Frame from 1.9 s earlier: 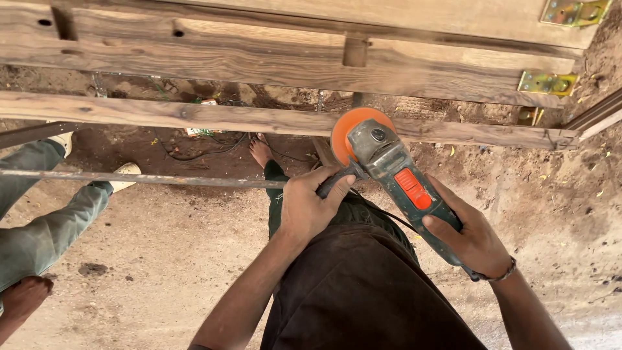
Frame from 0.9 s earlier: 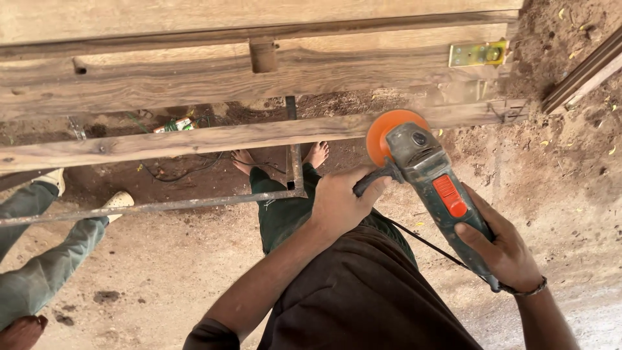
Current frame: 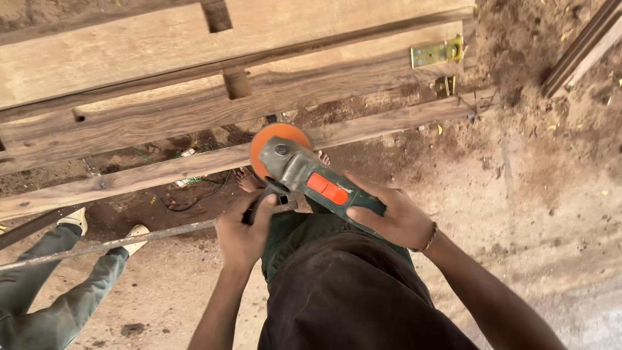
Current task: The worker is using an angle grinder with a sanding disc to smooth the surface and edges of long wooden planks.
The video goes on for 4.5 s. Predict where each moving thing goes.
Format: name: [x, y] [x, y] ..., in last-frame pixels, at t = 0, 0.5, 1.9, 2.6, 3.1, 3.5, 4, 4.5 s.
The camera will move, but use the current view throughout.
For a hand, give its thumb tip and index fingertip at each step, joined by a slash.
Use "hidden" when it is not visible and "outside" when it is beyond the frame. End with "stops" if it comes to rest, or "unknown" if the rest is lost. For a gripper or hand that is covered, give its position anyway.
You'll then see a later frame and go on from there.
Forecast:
green angle grinder with orange sanding disc: [311, 179] [369, 178] [489, 176] [443, 187] [525, 195] [484, 183] [358, 168] [204, 153]
left hand: [276, 198]/[268, 190] [325, 188]/[317, 180] [448, 167]/[437, 165] [416, 184]/[410, 176] [492, 180]/[483, 174] [455, 183]/[447, 179] [307, 186]/[307, 182] [148, 177]/[152, 174]
right hand: [356, 213]/[352, 171] [409, 215]/[408, 176] [512, 214]/[509, 185] [478, 231]/[472, 200] [541, 241]/[536, 211] [501, 236]/[506, 204] [400, 196]/[398, 159] [254, 172]/[261, 133]

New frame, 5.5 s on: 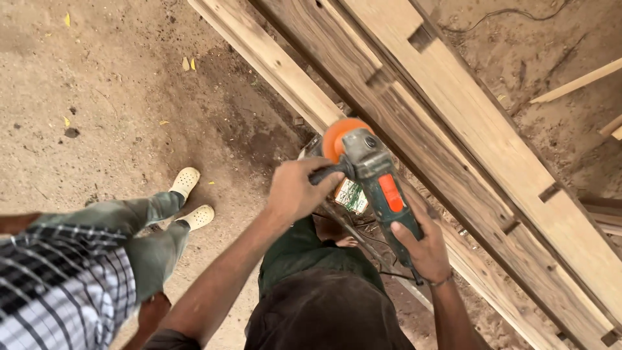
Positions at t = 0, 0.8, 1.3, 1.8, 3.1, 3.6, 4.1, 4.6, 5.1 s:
green angle grinder with orange sanding disc: [376, 185] [471, 260] [506, 294] [367, 157] [253, 57] [241, 40] [276, 77] [335, 131] [289, 97]
left hand: [341, 178]/[333, 167] [439, 249]/[426, 233] [483, 281]/[474, 266] [333, 152]/[325, 139] [206, 56]/[204, 51] [194, 42]/[195, 38] [228, 73]/[225, 66] [289, 118]/[284, 108] [245, 89]/[245, 83]
right hand: [396, 226]/[402, 195] [479, 307]/[488, 270] [502, 336]/[515, 303] [386, 200]/[397, 170] [277, 96]/[298, 71] [264, 81]/[286, 54] [297, 117]/[315, 94] [352, 182]/[371, 153] [309, 140]/[326, 110]

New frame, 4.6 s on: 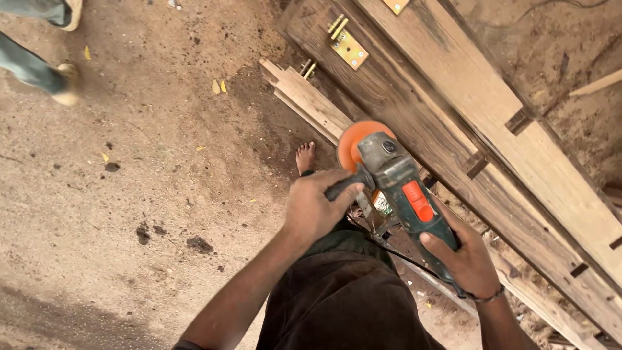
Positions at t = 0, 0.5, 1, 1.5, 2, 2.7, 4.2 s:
green angle grinder with orange sanding disc: [401, 190] [354, 163] [365, 168] [429, 233] [476, 283] [517, 333] [474, 282]
left hand: [360, 188]/[349, 175] [313, 165]/[307, 154] [318, 166]/[310, 154] [395, 227]/[385, 211] [452, 274]/[441, 255] [500, 314]/[495, 300] [450, 267]/[441, 250]
right hand: [423, 238]/[431, 199] [381, 206]/[385, 166] [390, 214]/[398, 174] [446, 285]/[456, 248] [484, 333]/[492, 298] outside/[522, 347] [479, 334]/[492, 300]

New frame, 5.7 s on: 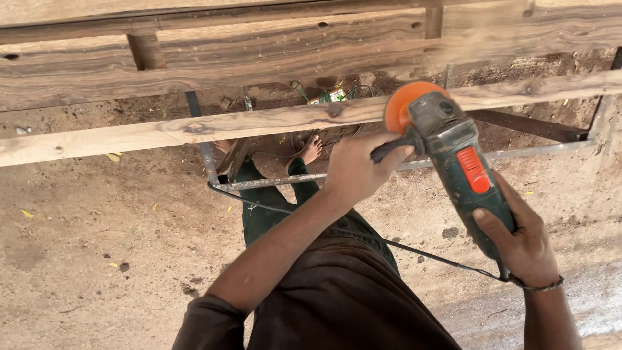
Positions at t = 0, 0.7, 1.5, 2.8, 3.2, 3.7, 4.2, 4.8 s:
green angle grinder with orange sanding disc: [456, 163] [340, 162] [341, 172] [376, 138] [382, 117] [313, 141] [353, 154] [418, 155]
left hand: [409, 150]/[402, 138] [302, 161]/[297, 145] [292, 174]/[287, 159] [189, 189]/[171, 179] [216, 171]/[212, 157] [258, 160]/[254, 155] [296, 166]/[293, 155] [362, 162]/[357, 153]
right hand: [478, 213]/[490, 172] [365, 206]/[369, 169] [371, 220]/[388, 174] [360, 182]/[356, 145] [382, 165]/[390, 129] [335, 183]/[334, 133] [394, 187]/[391, 143] [458, 193]/[459, 149]

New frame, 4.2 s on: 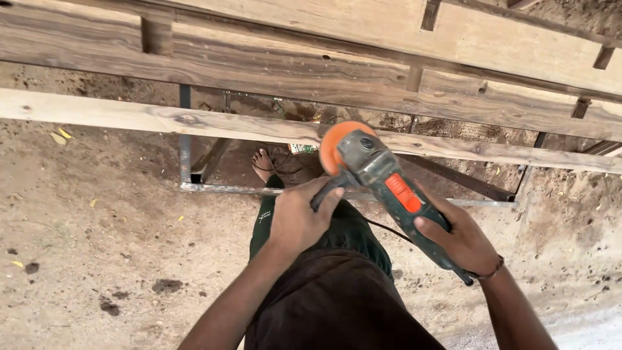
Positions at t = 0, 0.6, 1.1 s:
green angle grinder with orange sanding disc: [387, 187] [439, 197] [413, 193]
left hand: [340, 188]/[334, 178] [395, 194]/[388, 186] [377, 191]/[369, 181]
right hand: [416, 222]/[414, 183] [467, 235]/[466, 198] [437, 231]/[436, 195]

